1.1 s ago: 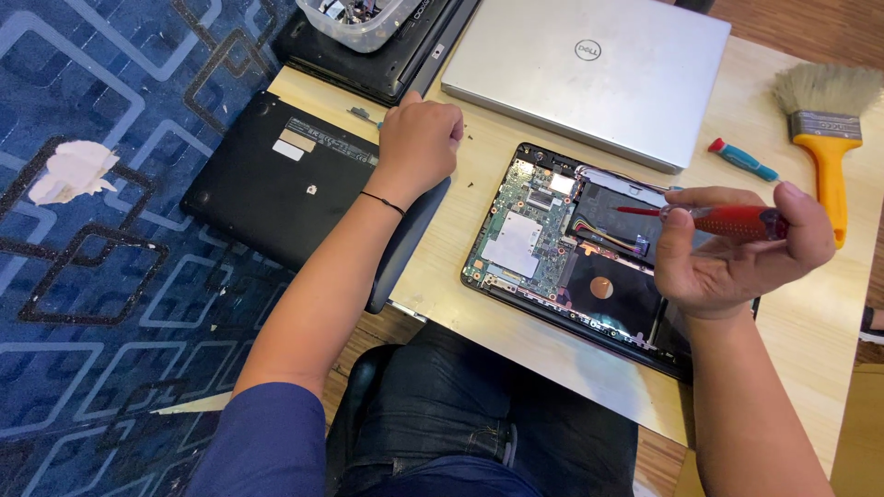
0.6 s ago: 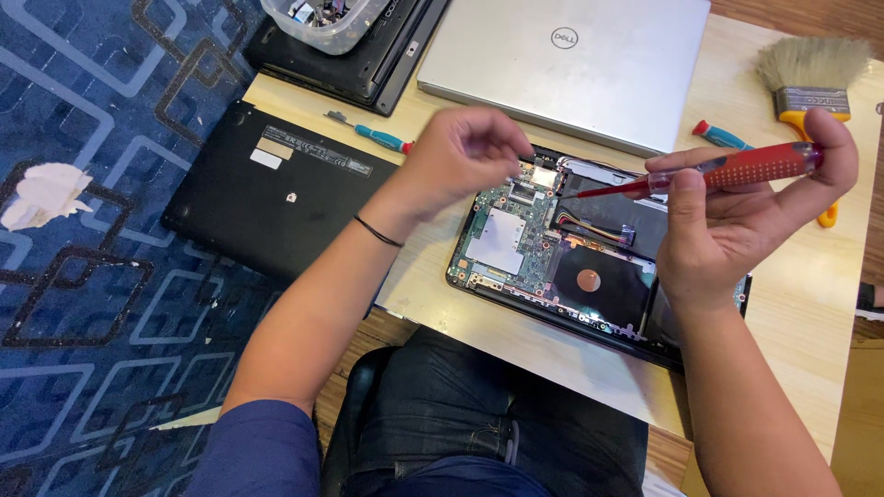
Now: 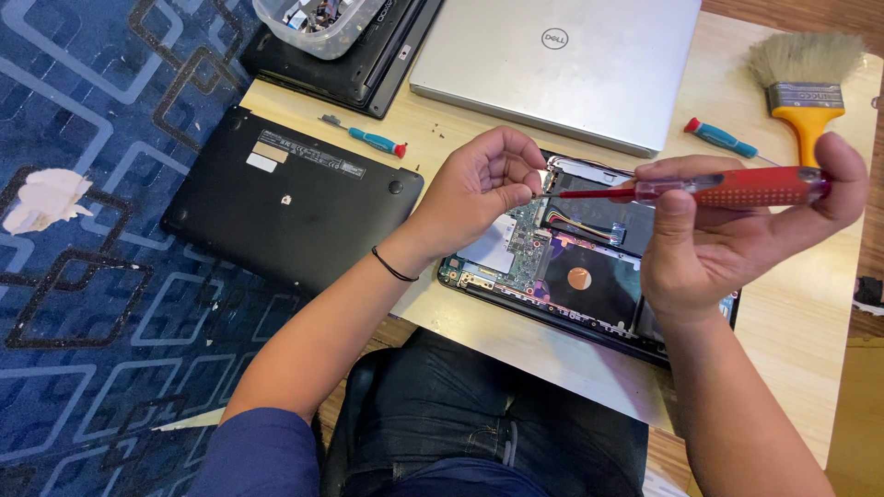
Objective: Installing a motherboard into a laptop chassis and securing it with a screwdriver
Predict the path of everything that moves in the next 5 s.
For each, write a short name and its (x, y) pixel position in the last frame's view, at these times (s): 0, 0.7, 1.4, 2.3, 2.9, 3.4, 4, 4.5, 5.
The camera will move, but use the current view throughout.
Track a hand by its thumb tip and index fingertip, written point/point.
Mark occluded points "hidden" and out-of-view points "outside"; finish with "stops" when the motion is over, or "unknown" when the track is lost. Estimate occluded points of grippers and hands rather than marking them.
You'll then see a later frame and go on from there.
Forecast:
red-handled screwdriver: (704, 189) (703, 209) (687, 216) (677, 220) (659, 226) (629, 179) (606, 168) (601, 168) (591, 161)
tiny dark screw: (541, 195) (550, 193) (545, 193) (553, 181) (549, 183) (540, 193) (533, 187) hidden hidden
left hand: (532, 192)/(536, 168) (540, 184)/(531, 169) (543, 176)/(530, 162) (542, 174)/(534, 166) (539, 176)/(531, 168) (517, 160)/(517, 137) (546, 130)/(547, 115) (544, 138)/(546, 125) (568, 162)/(576, 144)
right hand: (679, 187)/(819, 151) (658, 203)/(803, 184) (646, 213)/(769, 208) (644, 214)/(764, 225) (621, 222)/(727, 236) (602, 180)/(694, 141) (580, 170)/(650, 127) (576, 170)/(642, 128) (575, 167)/(630, 116)

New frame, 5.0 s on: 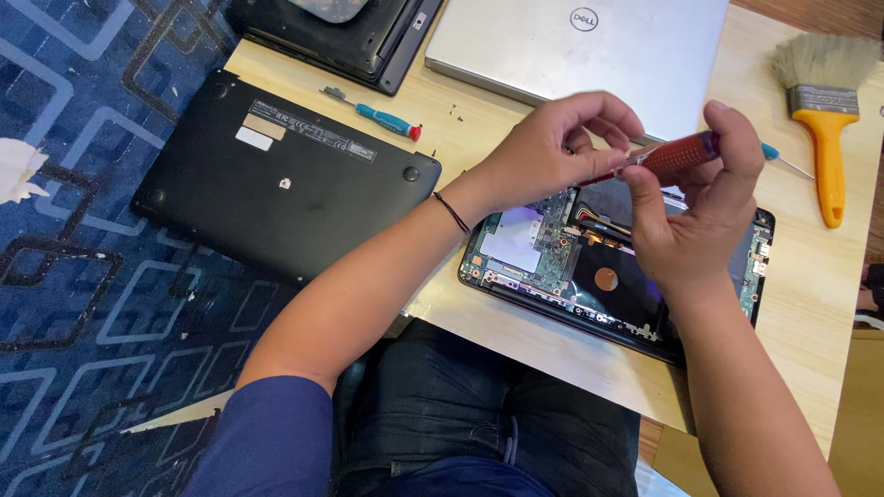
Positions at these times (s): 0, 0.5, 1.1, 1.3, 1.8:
red-handled screwdriver: (658, 160) (646, 136) (629, 128) (646, 117) (642, 108)
left hand: (624, 159)/(635, 140) (628, 162)/(623, 146) (624, 155)/(634, 92) (627, 161)/(636, 80) (627, 141)/(631, 57)
right hand: (635, 165)/(713, 114) (625, 144)/(668, 83) (663, 121)/(617, 90) (624, 111)/(633, 97) (621, 105)/(640, 95)

